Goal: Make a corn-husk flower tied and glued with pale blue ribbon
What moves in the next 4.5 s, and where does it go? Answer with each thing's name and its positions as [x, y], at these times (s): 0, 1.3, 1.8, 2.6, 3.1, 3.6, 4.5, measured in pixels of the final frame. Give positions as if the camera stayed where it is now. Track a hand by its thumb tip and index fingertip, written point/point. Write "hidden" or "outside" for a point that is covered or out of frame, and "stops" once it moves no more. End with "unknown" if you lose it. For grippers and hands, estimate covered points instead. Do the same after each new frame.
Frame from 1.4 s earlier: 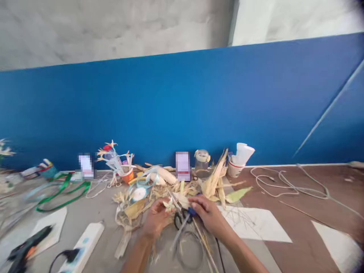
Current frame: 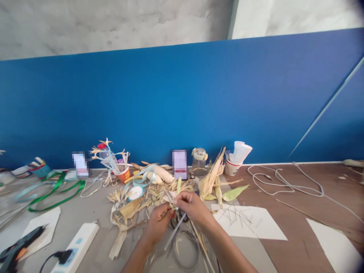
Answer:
small corn-husk flower: [173, 206] [169, 199] [171, 199] [174, 195] [171, 196] [170, 198] [174, 208]
left hand: [174, 208]/[174, 218] [169, 203]/[168, 203] [167, 204]/[170, 202] [173, 208]/[175, 198] [169, 201]/[171, 197] unknown
right hand: [174, 201]/[177, 207] [170, 204]/[170, 204] [171, 199]/[174, 202] [175, 196]/[177, 200] [171, 199]/[174, 202] [173, 202]/[171, 206] [175, 200]/[179, 206]

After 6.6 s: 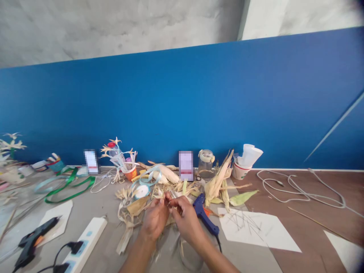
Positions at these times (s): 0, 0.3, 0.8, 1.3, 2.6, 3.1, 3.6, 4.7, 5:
small corn-husk flower: [164, 197] [163, 196] [165, 196] [168, 195] [174, 199] [175, 201] [175, 203] [178, 209] [179, 210]
left hand: [165, 199]/[166, 198] [166, 200]/[167, 197] [164, 200]/[165, 196] [168, 199]/[169, 196] [170, 204]/[172, 203] [169, 205]/[170, 203] [174, 204]/[177, 206] [174, 208]/[177, 210] [176, 209]/[178, 212]
right hand: [174, 210]/[170, 206] [174, 211]/[167, 206] [173, 209]/[168, 211] [175, 207]/[170, 208] [179, 196]/[180, 206] [180, 199]/[179, 206] [182, 199]/[179, 208] [179, 203]/[181, 209] [180, 206]/[184, 208]

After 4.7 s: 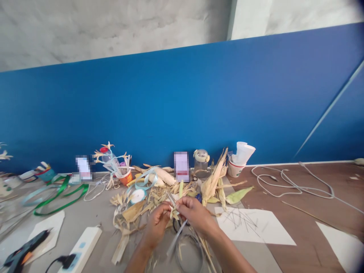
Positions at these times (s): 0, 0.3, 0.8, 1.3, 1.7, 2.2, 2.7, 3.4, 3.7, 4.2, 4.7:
small corn-husk flower: [174, 212] [175, 213] [172, 214] [161, 203] [155, 200] [157, 201] [156, 200] [159, 201] [158, 202] stops
left hand: [170, 212]/[173, 213] [171, 213]/[174, 216] [170, 213]/[173, 216] [162, 204]/[162, 207] [158, 201]/[158, 208] [159, 205]/[159, 203] [158, 203]/[160, 204] [162, 200]/[163, 198] [158, 198]/[157, 201] [158, 199]/[158, 202] unknown
right hand: [175, 206]/[177, 212] [176, 209]/[180, 211] [174, 208]/[178, 210] [173, 204]/[174, 208] [170, 209]/[170, 214] [169, 215]/[160, 208] [168, 221]/[161, 221] [171, 213]/[170, 218] unknown

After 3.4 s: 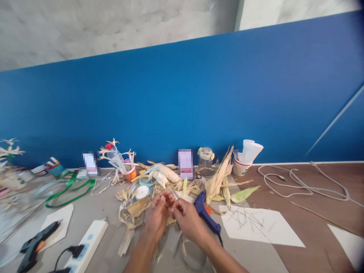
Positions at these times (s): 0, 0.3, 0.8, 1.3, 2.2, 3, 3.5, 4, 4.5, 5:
small corn-husk flower: [163, 198] [162, 198] [162, 199] [160, 199] [156, 200] [157, 200] [159, 196] [168, 204] [157, 199] [159, 199]

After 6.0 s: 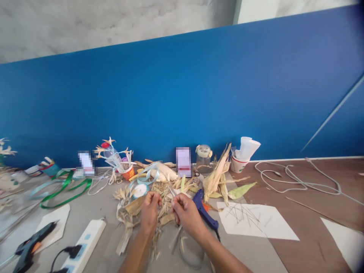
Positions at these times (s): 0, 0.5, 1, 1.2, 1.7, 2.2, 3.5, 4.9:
small corn-husk flower: [156, 198] [166, 199] [155, 196] [158, 197] [171, 197] [173, 196] [171, 204] [172, 207]
left hand: [159, 192]/[160, 198] [167, 198]/[168, 199] [156, 191]/[156, 192] [159, 192]/[160, 193] [166, 199]/[167, 199] [169, 202]/[172, 202] unknown
right hand: [173, 202]/[175, 206] [171, 206]/[171, 211] [178, 202]/[175, 201] [175, 199]/[178, 206] [177, 195]/[179, 201] [178, 193]/[179, 201] [179, 194]/[179, 202] [184, 187]/[180, 196]

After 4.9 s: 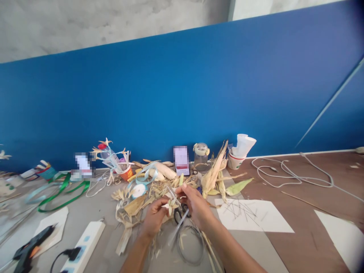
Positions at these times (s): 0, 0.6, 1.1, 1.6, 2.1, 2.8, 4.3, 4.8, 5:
small corn-husk flower: [170, 206] [174, 209] [167, 202] [154, 194] [149, 189] [161, 192] [129, 183] [151, 174] [155, 177]
left hand: [170, 204]/[172, 208] [174, 208]/[175, 214] [166, 202]/[168, 202] [158, 195]/[156, 196] [153, 192]/[155, 196] [157, 193]/[160, 194] [132, 185]/[132, 189] [156, 177]/[154, 177] [159, 178]/[157, 178]
right hand: [181, 186]/[178, 194] [173, 197]/[178, 206] [181, 184]/[180, 196] [174, 194]/[176, 201] [165, 205]/[159, 199] [164, 192]/[164, 194] stops

